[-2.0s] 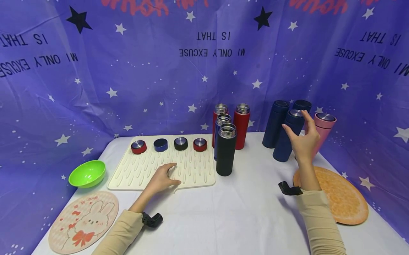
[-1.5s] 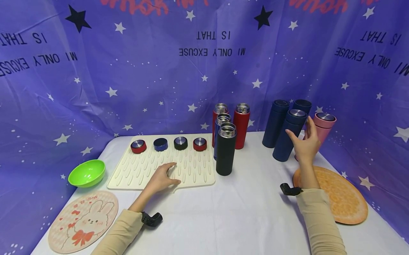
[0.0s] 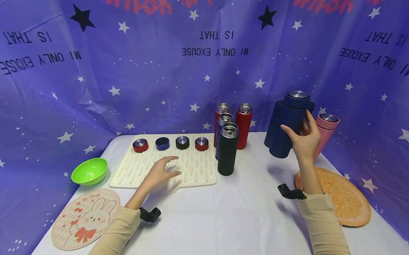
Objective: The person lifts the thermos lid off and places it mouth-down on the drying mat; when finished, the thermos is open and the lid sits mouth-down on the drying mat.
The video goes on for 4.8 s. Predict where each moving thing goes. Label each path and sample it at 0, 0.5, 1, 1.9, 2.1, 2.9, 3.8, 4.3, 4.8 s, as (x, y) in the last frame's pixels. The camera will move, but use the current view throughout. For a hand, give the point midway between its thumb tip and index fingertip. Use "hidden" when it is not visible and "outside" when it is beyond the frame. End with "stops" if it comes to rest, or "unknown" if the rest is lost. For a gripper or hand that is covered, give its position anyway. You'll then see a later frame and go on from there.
navy blue thermos body: (287, 131) (273, 135) (247, 150) (221, 170) (221, 168) (225, 168) (229, 165) stops
navy lid with silver top: (297, 99) (276, 100) (238, 120) (193, 166) (192, 164) (196, 160) (198, 160) (199, 166) (198, 162)
left hand: (178, 165) (184, 147) (189, 145) (199, 168) (197, 168) (198, 159) (198, 158) (201, 167) (200, 160)
right hand: (295, 117) (277, 122) (248, 140) (212, 170) (213, 170) (213, 168) (216, 167) stops

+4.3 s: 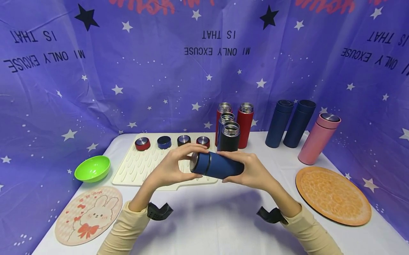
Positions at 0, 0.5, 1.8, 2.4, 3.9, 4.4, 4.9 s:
navy blue thermos body: (229, 167) (230, 165) (230, 167) (231, 169) (228, 163) (238, 162) (246, 152)
navy lid with silver top: (201, 164) (200, 159) (202, 161) (202, 162) (195, 151) (191, 150) (179, 151)
left hand: (203, 165) (201, 158) (203, 162) (202, 164) (195, 152) (191, 150) (177, 151)
right hand: (219, 169) (219, 167) (221, 168) (221, 169) (224, 164) (233, 155) (247, 143)

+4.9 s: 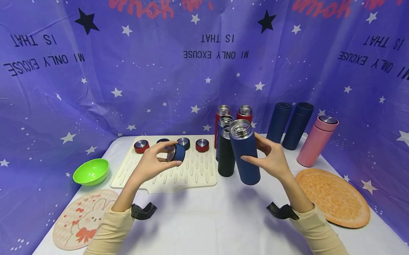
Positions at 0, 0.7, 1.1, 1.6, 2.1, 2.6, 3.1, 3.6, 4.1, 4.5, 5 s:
navy blue thermos body: (245, 154) (255, 143) (255, 141) (251, 141) (251, 140) (249, 140) (247, 140) stops
navy lid with silver top: (178, 153) (156, 153) (146, 153) (140, 154) (139, 156) stops
left hand: (177, 153) (155, 154) (146, 153) (140, 153) (138, 155) (138, 156) (135, 160) (135, 174) (137, 179) stops
right hand: (246, 145) (258, 133) (259, 131) (256, 131) (256, 131) (255, 131) (252, 132) (251, 133) (250, 134) (251, 135) (262, 134)

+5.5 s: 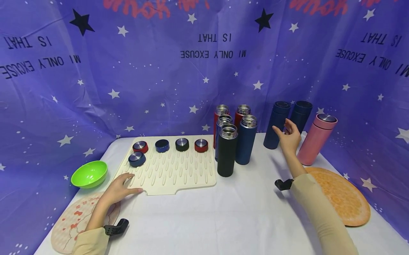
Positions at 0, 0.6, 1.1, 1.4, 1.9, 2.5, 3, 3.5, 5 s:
navy blue thermos body: (274, 130) (275, 129) (276, 130) (276, 133) (274, 134) (272, 143) (252, 161) (237, 171) (222, 178)
navy lid with black top: (282, 107) (282, 107) (283, 109) (286, 110) (286, 110) (282, 115) (253, 132) (222, 152) (196, 173)
left hand: (135, 183) (136, 183) (136, 183) (136, 182) (134, 182) (140, 173) (171, 162) (197, 159) (201, 175)
right hand: (280, 122) (282, 118) (281, 120) (282, 122) (282, 124) (277, 131) (256, 148) (232, 164) (213, 179)

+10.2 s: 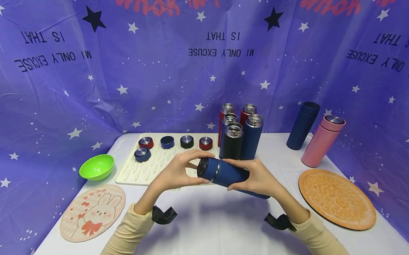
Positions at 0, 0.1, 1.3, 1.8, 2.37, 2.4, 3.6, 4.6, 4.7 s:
navy blue thermos body: (235, 178) (235, 176) (239, 172) (242, 168) (252, 161) (253, 161) (261, 153) (256, 154) (255, 154)
navy lid with black top: (207, 169) (207, 167) (190, 153) (176, 152) (167, 154) (167, 154) stops
left hand: (209, 171) (209, 168) (191, 154) (178, 153) (170, 154) (169, 154) (165, 152) (161, 156) (160, 159)
right hand: (224, 176) (224, 175) (233, 163) (243, 158) (256, 152) (257, 151) (265, 144) (260, 145) (260, 145)

